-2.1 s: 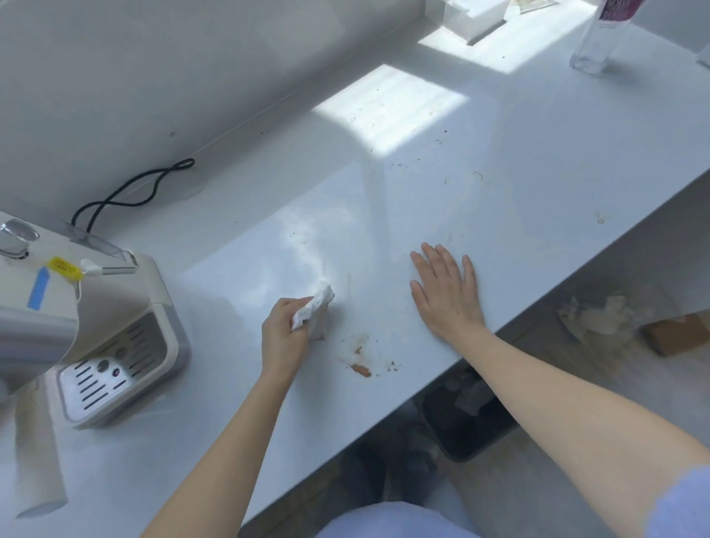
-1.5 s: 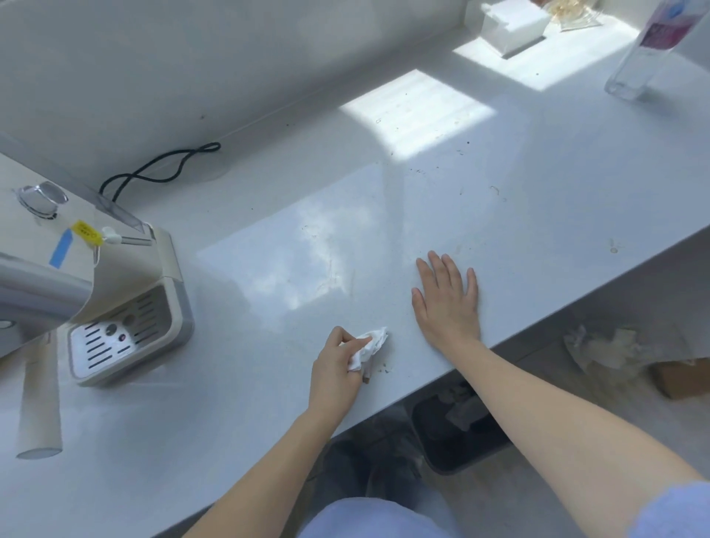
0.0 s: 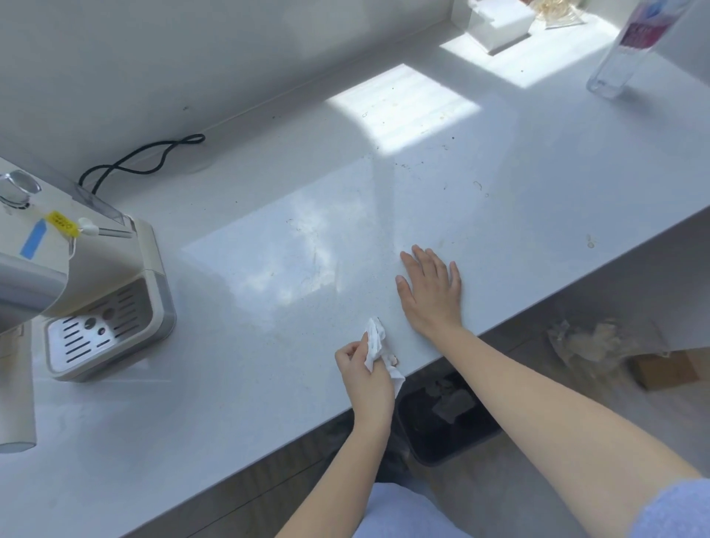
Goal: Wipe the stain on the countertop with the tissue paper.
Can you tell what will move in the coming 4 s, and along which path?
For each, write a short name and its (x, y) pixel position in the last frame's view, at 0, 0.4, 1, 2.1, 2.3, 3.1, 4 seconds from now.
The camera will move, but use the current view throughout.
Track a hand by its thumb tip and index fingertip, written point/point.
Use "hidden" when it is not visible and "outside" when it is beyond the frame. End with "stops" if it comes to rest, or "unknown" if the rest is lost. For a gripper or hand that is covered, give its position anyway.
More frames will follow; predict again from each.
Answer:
crumpled white tissue: (378, 347) (368, 354) (367, 379) (410, 322) (408, 325) (341, 331) (369, 324)
left hand: (374, 344)/(375, 336) (355, 331)/(380, 334) (366, 340)/(365, 329) (403, 332)/(403, 314) (402, 324)/(405, 323) (335, 344)/(335, 330) (366, 339)/(365, 322)
right hand: (403, 275)/(406, 253) (361, 355)/(352, 340) (362, 353)/(362, 334) (452, 277)/(457, 250) (452, 275)/(458, 248) (453, 276)/(460, 249) (439, 268)/(430, 237)

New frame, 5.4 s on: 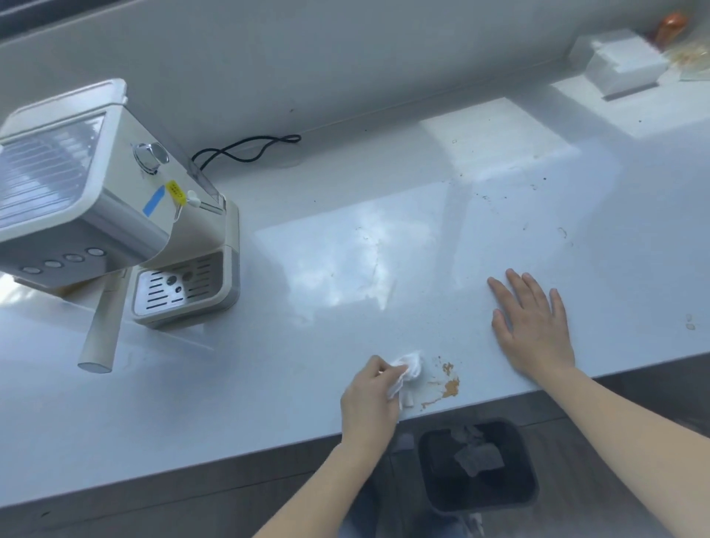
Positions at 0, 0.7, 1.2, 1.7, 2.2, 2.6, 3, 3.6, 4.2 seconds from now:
crumpled white tissue: (406, 373) (399, 360) (418, 317) (390, 243) (454, 319) (451, 356) (426, 351) (405, 379) (437, 382)
left hand: (389, 390)/(405, 368) (388, 367)/(399, 352) (408, 328)/(418, 311) (381, 250)/(388, 247) (437, 323)/(457, 319) (434, 357)/(454, 354) (418, 350)/(430, 352) (400, 370)/(403, 363) (435, 366)/(432, 361)
right hand: (501, 312)/(497, 279) (500, 312)/(496, 280) (501, 310)/(498, 278) (501, 310)/(505, 276) (522, 305)/(524, 275) (521, 310)/(537, 279) (529, 389)/(558, 361) (483, 409)/(520, 387) (487, 400)/(534, 392)

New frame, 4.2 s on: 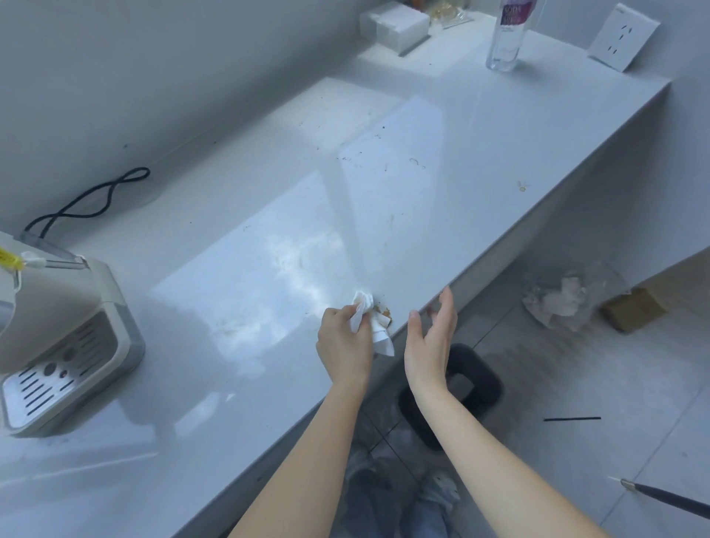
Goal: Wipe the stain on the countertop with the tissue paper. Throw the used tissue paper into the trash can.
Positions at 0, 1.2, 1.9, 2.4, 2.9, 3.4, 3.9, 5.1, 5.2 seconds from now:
crumpled white tissue: (372, 319) (474, 349) (430, 397) (429, 380) (470, 373) (423, 321) (355, 283) (320, 278) (311, 287)
gray plastic trash can: (450, 395) (450, 395) (451, 399) (451, 399) (487, 404) (482, 373) (474, 372) (451, 361) (450, 361)
left hand: (362, 306)/(360, 305) (481, 337)/(493, 338) (430, 394)/(430, 407) (430, 372)/(431, 374) (484, 362)/(473, 391) (427, 309)/(430, 325) (353, 283)/(357, 290) (328, 280)/(334, 279) (310, 288)/(318, 287)
right hand: (416, 311)/(446, 286) (506, 397)/(516, 383) (463, 428)/(472, 436) (465, 414)/(471, 420) (516, 437)/(533, 446) (540, 428)/(561, 440) (522, 419)/(529, 426) (497, 402)/(515, 412) (497, 403)/(515, 411)

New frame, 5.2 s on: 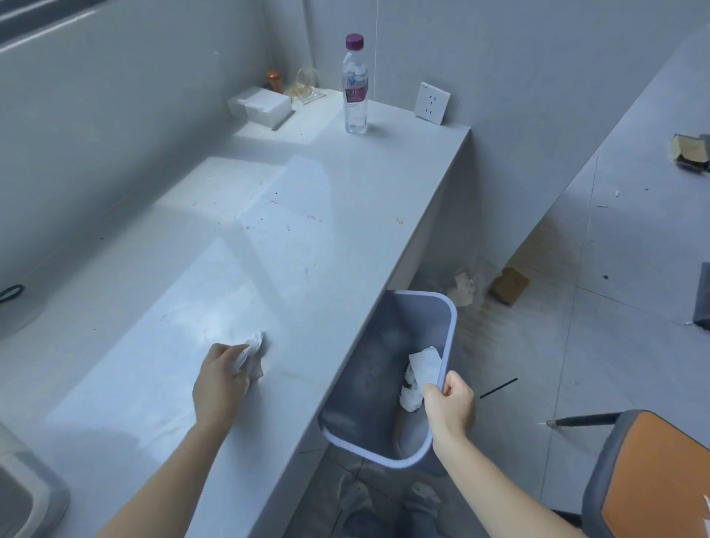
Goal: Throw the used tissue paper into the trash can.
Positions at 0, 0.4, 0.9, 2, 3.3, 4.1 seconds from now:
crumpled white tissue: (250, 355) (321, 372) (324, 329) (296, 269) (420, 386) (420, 386)
gray plastic trash can: (389, 377) (391, 375) (393, 375) (394, 365) (401, 384) (404, 415)
left hand: (249, 356)/(257, 353) (308, 389)/(322, 369) (322, 330)/(328, 329) (290, 270)/(294, 276) (423, 352)/(417, 321) (421, 400)/(415, 377)
right hand: (433, 397)/(446, 398) (430, 395)/(444, 399) (437, 394)/(446, 395) (437, 384)/(451, 386) (436, 422)/(439, 406) (424, 443)/(423, 432)

